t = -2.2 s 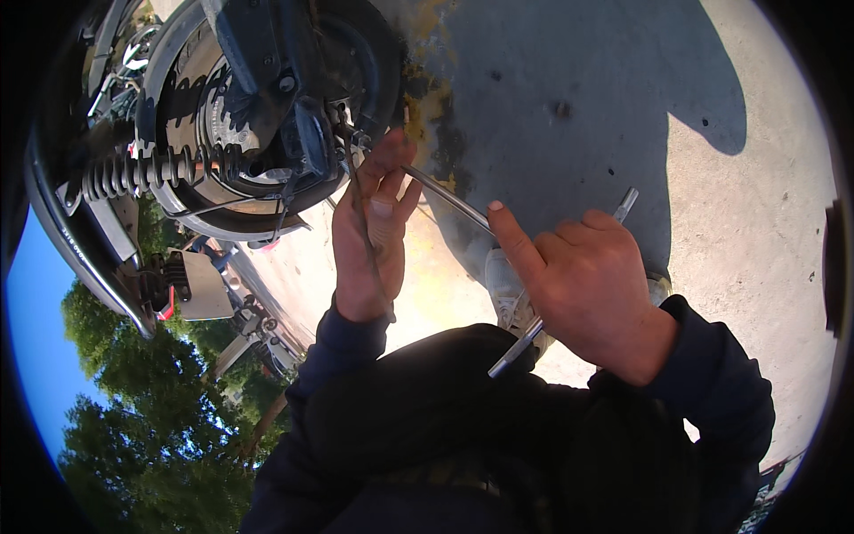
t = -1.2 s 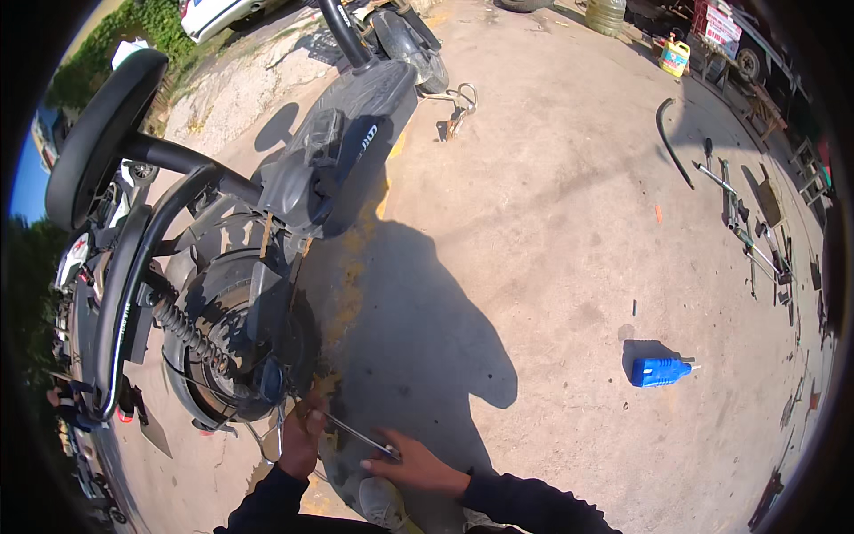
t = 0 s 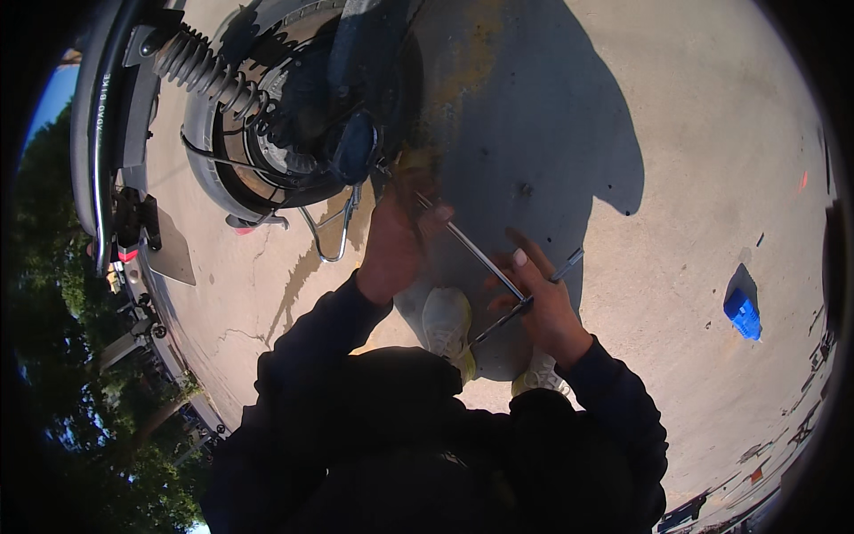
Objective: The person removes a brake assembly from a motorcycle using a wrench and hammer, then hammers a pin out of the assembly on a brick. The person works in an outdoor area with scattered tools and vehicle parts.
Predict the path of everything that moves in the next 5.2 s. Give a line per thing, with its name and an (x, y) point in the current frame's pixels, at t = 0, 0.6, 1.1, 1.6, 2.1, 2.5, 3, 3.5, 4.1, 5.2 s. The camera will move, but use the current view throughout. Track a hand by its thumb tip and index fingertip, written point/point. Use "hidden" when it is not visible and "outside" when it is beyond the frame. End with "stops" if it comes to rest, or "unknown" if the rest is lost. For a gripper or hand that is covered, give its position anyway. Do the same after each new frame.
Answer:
chrome T-handle socket wrench: (470, 246) (454, 243) (451, 237) (452, 246) (545, 260) (645, 234) (644, 234) (644, 231) (461, 255) (448, 242)
thin dark metal rod: hidden (389, 228) (387, 238) (386, 232) (396, 212) (454, 230) (474, 225) (471, 216) stops
small dark metal socket: (524, 191) (524, 191) (524, 191) (524, 191) (524, 191) (524, 191) (524, 191) (494, 220) (397, 187) (395, 171)
left hand: (451, 206)/(433, 176) (431, 213)/(425, 185) (438, 225)/(420, 188) (436, 221)/(423, 187) (402, 197)/(437, 183) (474, 230)/(478, 262) (502, 221)/(481, 208) (495, 233)/(493, 219) (366, 192)/(376, 179) (362, 177)/(376, 163)
right hand: (513, 258)/(512, 236) (498, 280)/(478, 253) (500, 293)/(480, 261) (489, 304)/(473, 260) (582, 321)/(583, 298) (648, 300)/(653, 282) (658, 297)/(660, 269) (650, 298)/(657, 278) (513, 316)/(513, 298) (509, 314)/(502, 291)

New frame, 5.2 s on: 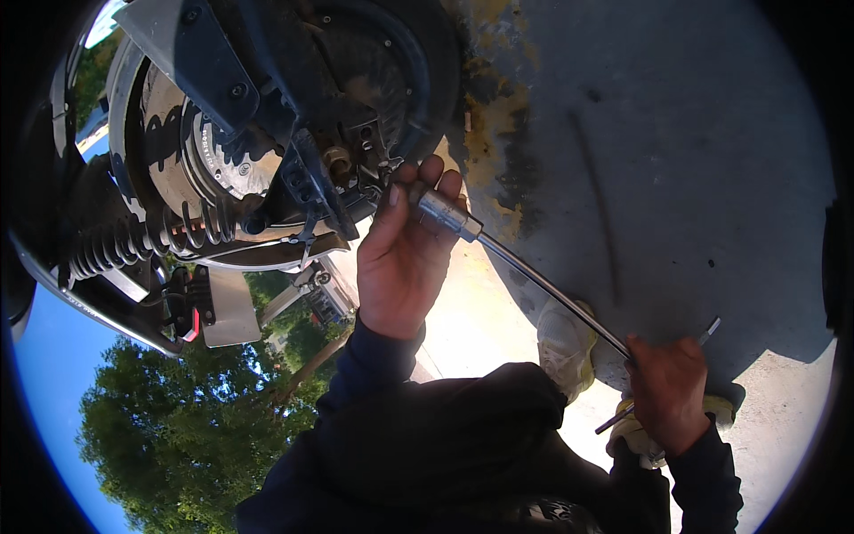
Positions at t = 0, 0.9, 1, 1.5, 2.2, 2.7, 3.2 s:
chrome T-handle socket wrench: (544, 283) (537, 253) (536, 247) (530, 243) (533, 245) (675, 283) (762, 208)
small dark metal socket: (415, 194) (379, 149) (376, 144) (374, 143) (379, 142) (460, 132) (526, 130)
left hand: (387, 196)/(404, 168) (369, 160)/(394, 123) (367, 158)/(392, 122) (369, 160)/(390, 124) (373, 152)/(396, 121) (552, 96)/(524, 64) (536, 129)/(530, 106)
right hand: (635, 371)/(630, 344) (627, 336)/(620, 295) (628, 333)/(621, 292) (624, 334)/(614, 290) (624, 335)/(621, 290) (710, 382)/(721, 346) (775, 316)/(789, 286)

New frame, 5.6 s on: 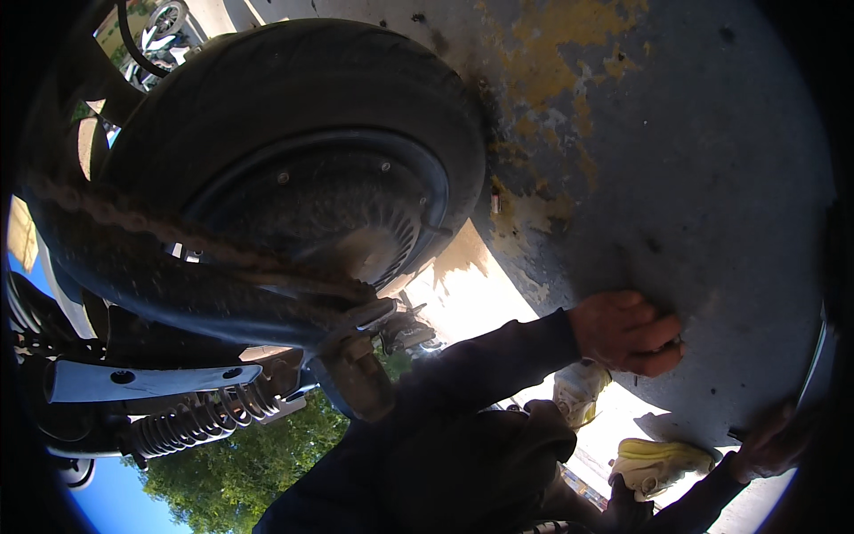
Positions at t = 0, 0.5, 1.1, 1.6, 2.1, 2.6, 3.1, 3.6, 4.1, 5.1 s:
chrome T-handle socket wrench: hidden hidden (820, 299) (819, 306) hidden (610, 449) (514, 421) outside (506, 476) (528, 494)
small dark metal socket: hidden hidden (678, 329) (680, 355) (740, 330) (720, 415) stops
left hand: (666, 343)/(675, 352) (664, 336)/(674, 346) (664, 311)/(680, 326) (697, 234)/(715, 224) (718, 242)/(762, 230) (493, 372)/(544, 321) (409, 334)/(443, 304) outside (423, 437)/(501, 443) (472, 389)/(492, 427)

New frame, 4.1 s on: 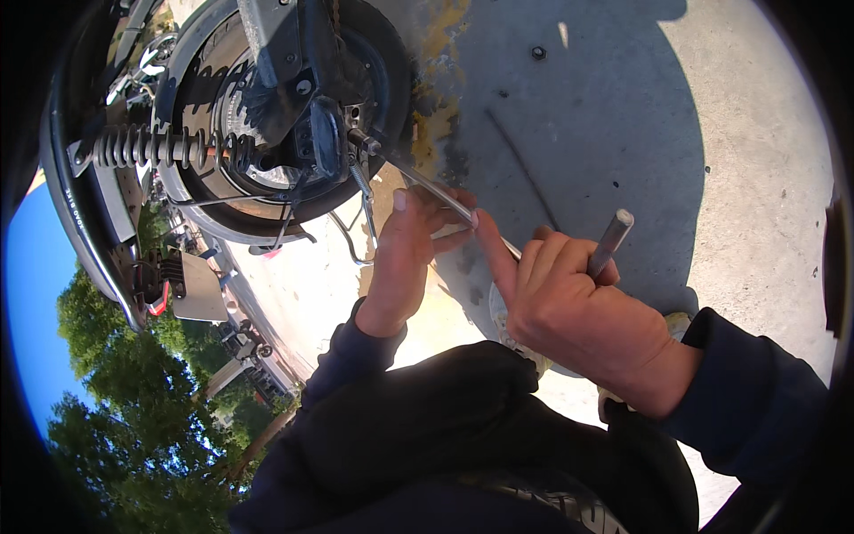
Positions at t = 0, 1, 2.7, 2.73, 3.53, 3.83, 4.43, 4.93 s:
chrome T-handle socket wrench: (460, 210) (493, 224) (484, 194) (480, 200) (471, 220) (492, 234) (473, 232) (484, 232)
left hand: (376, 181)/(446, 216) (411, 152)/(433, 182) (386, 134)/(403, 155) (384, 136)/(401, 157) (389, 149)/(407, 167) (426, 177)/(450, 195) (416, 168)/(436, 190) (409, 163)/(431, 181)
right hand: (583, 236)/(500, 204) (565, 312)/(547, 275) (556, 306)/(577, 242) (567, 304)/(585, 242) (558, 304)/(560, 256) (551, 334)/(552, 291) (536, 319)/(511, 275) (556, 310)/(552, 262)

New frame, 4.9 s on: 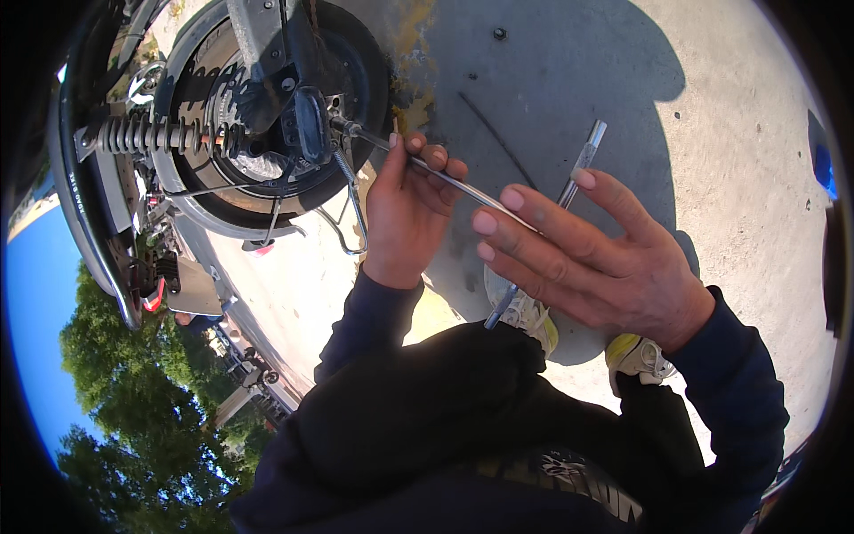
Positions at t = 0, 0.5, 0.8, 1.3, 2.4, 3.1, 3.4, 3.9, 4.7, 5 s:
left hand: (387, 139)/(408, 151) (390, 136)/(411, 147) (385, 138)/(404, 147) (379, 138)/(397, 148) (418, 146)/(445, 167) (408, 137)/(430, 155) (407, 139)/(425, 158) (390, 136)/(408, 149) (406, 137)/(424, 151) (413, 141)/(438, 149)
right hand: (542, 249)/(526, 194) (554, 256)/(556, 184) (562, 244)/(569, 166) (557, 272)/(567, 189) (556, 237)/(525, 204) (546, 268)/(553, 219) (589, 250)/(559, 266) (578, 314)/(574, 260) (570, 224)/(535, 228) (540, 228)/(528, 205)

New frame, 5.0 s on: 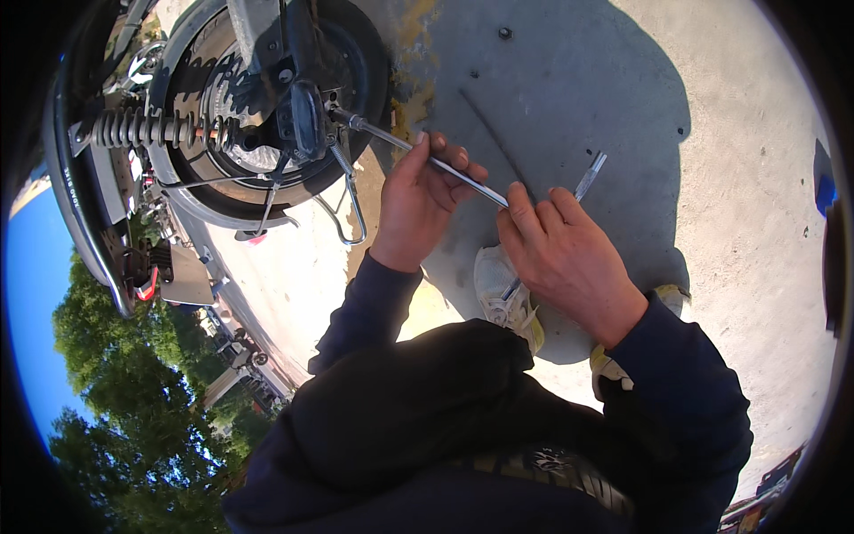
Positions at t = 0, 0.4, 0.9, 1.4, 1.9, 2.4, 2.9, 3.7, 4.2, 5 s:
chrome T-handle socket wrench: (460, 175) (538, 174) (599, 137) stops
chrome kickstand with spring and brackets: (346, 192) (346, 192) (346, 192) (343, 200) (346, 190) (350, 194) (350, 223) (412, 266) (533, 411) hidden
left hand: (414, 137)/(438, 147) (423, 98)/(454, 92) (440, 161)/(427, 136) (268, 103)/(249, 92) (265, 79)/(250, 100) (269, 72)/(257, 97) (247, 98)/(247, 118) (263, 72)/(253, 88) (417, 338)/(395, 152) unknown
right hand: (534, 233)/(525, 210) (602, 251)/(594, 224) (660, 221)/(654, 190) (312, 151)/(326, 132) (329, 148)/(338, 139) (334, 142)/(342, 130) (336, 198)/(342, 185) (454, 243)/(463, 229) (723, 294)/(729, 251) (664, 206)/(671, 168)

